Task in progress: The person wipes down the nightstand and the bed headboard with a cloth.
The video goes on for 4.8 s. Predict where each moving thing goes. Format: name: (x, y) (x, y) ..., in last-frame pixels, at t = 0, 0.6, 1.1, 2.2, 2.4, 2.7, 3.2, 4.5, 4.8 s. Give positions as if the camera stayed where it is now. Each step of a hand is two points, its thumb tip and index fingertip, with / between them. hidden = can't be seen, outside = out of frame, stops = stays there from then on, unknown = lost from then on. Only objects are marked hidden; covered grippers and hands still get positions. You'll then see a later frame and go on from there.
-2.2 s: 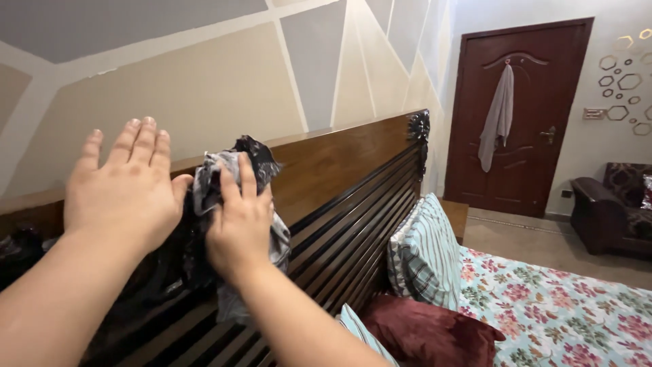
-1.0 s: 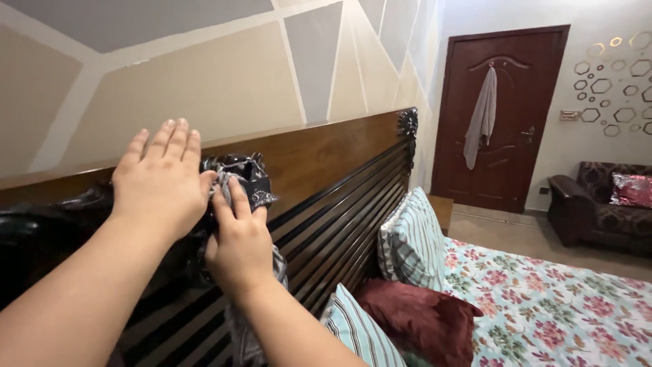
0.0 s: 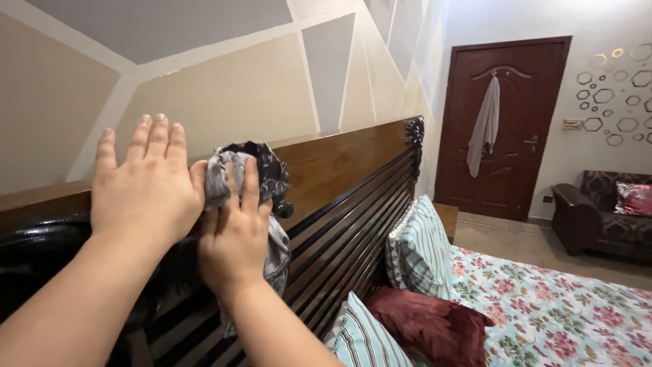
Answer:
grey and black patterned cloth: (250, 194) (282, 266) (247, 235) (283, 244) (270, 245) (237, 294) (183, 207) (143, 232) (144, 281)
left hand: (199, 161)/(173, 121) (193, 179)/(174, 130) (199, 198)/(185, 145) (205, 218)/(190, 163) (194, 224)/(179, 168) (178, 224)/(162, 168) (129, 221)/(107, 162) (53, 236)/(27, 177) (34, 240)/(12, 184)
right hand: (211, 207)/(222, 167) (254, 279)/(242, 250) (219, 253)/(232, 202) (242, 251)/(232, 220) (233, 275)/(227, 228) (227, 267)/(219, 244) (139, 230)/(155, 178) (102, 255)/(116, 192) (124, 324)/(101, 263)

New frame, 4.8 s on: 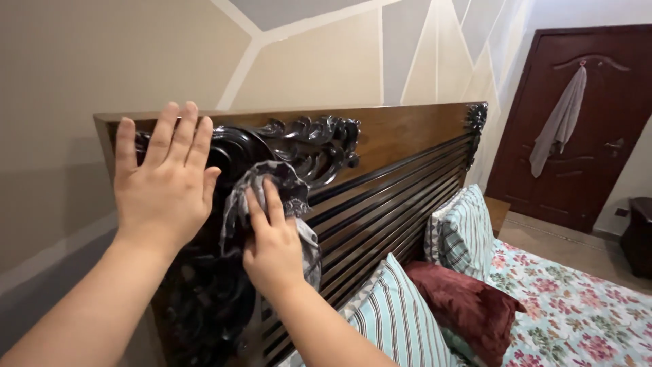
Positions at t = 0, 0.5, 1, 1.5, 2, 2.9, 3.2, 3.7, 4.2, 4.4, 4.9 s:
grey and black patterned cloth: (273, 209) (246, 186) (259, 197) (265, 220) (287, 243) (276, 274) (236, 279) (242, 325) (248, 358) (275, 337) (290, 252)
left hand: (212, 164)/(202, 120) (199, 182)/(202, 134) (232, 188)/(206, 123) (223, 193)/(214, 139) (224, 218)/(217, 166) (194, 247)/(165, 192) (189, 265)/(163, 209) (207, 293)/(185, 240) (229, 296)/(220, 244) (241, 282)/(235, 231) (253, 227)/(244, 180)
right hand: (257, 239)/(248, 189) (226, 206)/(233, 153) (209, 209)/(223, 163) (233, 249)/(229, 195) (268, 261)/(266, 218) (229, 290)/(206, 257) (209, 316)/(209, 259) outside/(214, 302) outside/(214, 349) (255, 364)/(236, 333) (266, 261)/(270, 222)

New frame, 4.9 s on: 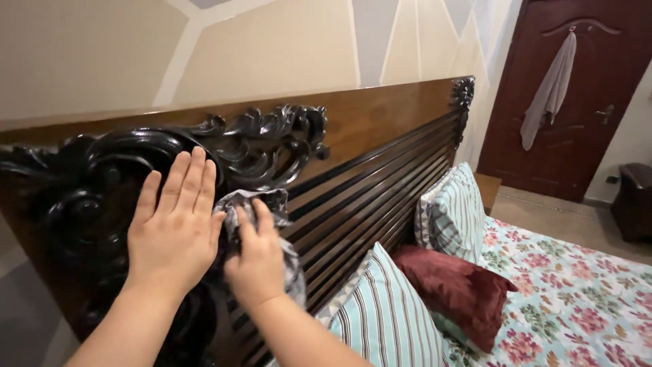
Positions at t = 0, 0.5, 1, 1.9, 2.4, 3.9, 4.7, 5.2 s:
grey and black patterned cloth: (263, 234) (270, 251) (272, 261) (261, 257) (275, 263) (332, 189) (359, 176) (368, 166)
left hand: (219, 211)/(206, 162) (228, 216)/(217, 167) (239, 213)/(228, 165) (231, 233)/(233, 186) (261, 208)/(256, 168) (325, 165)/(322, 129) (347, 142)/(342, 106) (350, 144)/(347, 109)
right hand: (238, 244)/(239, 206) (243, 277)/(234, 242) (220, 261)/(222, 228) (257, 226)/(263, 215) (255, 218)/(254, 214) (319, 177)/(325, 176) (358, 168)/(361, 161) (370, 159)/(373, 151)

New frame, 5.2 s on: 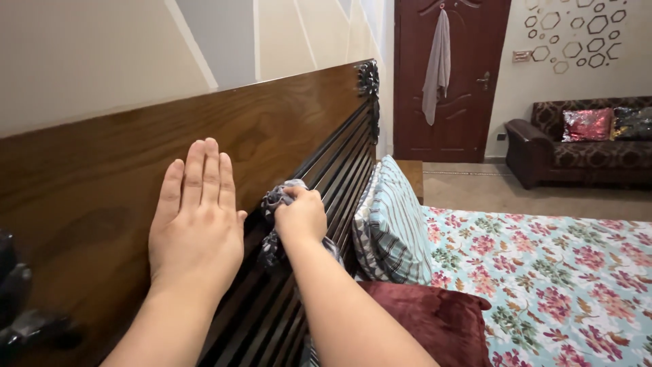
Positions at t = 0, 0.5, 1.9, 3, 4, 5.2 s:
grey and black patterned cloth: (283, 216) (279, 225) outside outside outside outside
left hand: (241, 209)/(221, 150) (248, 234)/(231, 176) outside outside outside outside
right hand: (285, 206)/(286, 192) (282, 226)/(280, 200) outside outside outside outside

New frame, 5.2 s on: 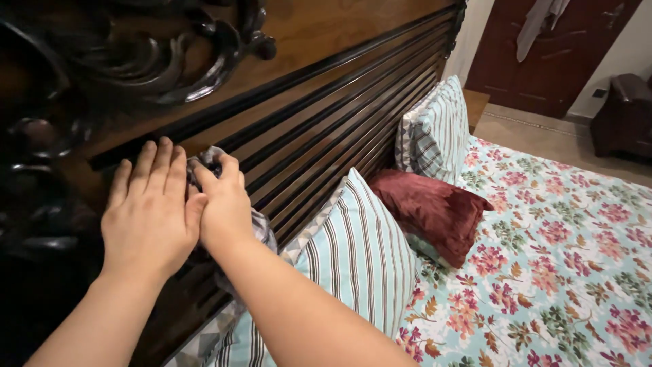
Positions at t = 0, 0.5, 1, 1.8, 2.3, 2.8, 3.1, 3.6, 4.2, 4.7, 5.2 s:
grey and black patterned cloth: (226, 199) (261, 155) (283, 128) (313, 113) (311, 136) (300, 150) (285, 168) (246, 193) (216, 227) (216, 243) (235, 266)
left hand: (201, 194)/(176, 150) (248, 164)/(228, 123) (275, 142)/(259, 102) (282, 134)/(268, 95) (283, 137)/(271, 97) (291, 142)/(280, 103) (267, 168)/(255, 126) (222, 198)/(207, 152) (179, 231)/(158, 183) (193, 250)/(178, 203) (212, 253)/(198, 205)
right hand: (189, 187)/(191, 162) (241, 147)/(246, 130) (275, 121)/(280, 107) (313, 97)/(317, 85) (316, 126)/(325, 113) (300, 144)/(299, 128) (279, 159)/(277, 141) (237, 188)/(236, 165) (196, 228)/(195, 197) (182, 258)/(186, 227) (193, 291)/(196, 266)

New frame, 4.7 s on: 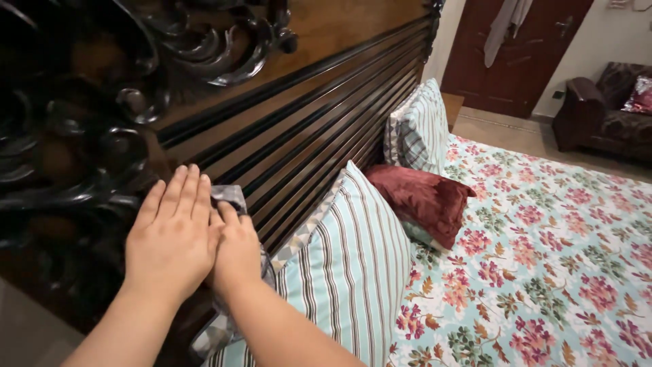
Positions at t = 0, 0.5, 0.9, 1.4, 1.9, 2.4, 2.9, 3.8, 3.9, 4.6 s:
grey and black patterned cloth: (232, 219) (248, 244) (255, 223) (264, 190) (289, 168) (313, 153) (322, 139) (320, 173) (318, 176) (292, 203)
left hand: (215, 222)/(200, 177) (230, 228)/(216, 182) (242, 220)/(229, 178) (257, 196)/(244, 159) (280, 182)/(271, 146) (309, 161)/(302, 131) (308, 162)/(300, 132) (294, 180)/(288, 149) (289, 185)/(284, 153) (265, 210)/(258, 174)
right hand: (201, 233)/(204, 203) (209, 267)/(212, 244) (233, 224)/(238, 209) (266, 179)/(269, 175) (293, 155)/(296, 152) (311, 145)/(315, 143) (328, 131)/(332, 128) (312, 177)/(316, 160) (309, 179)/(312, 165) (276, 214)/(281, 196)

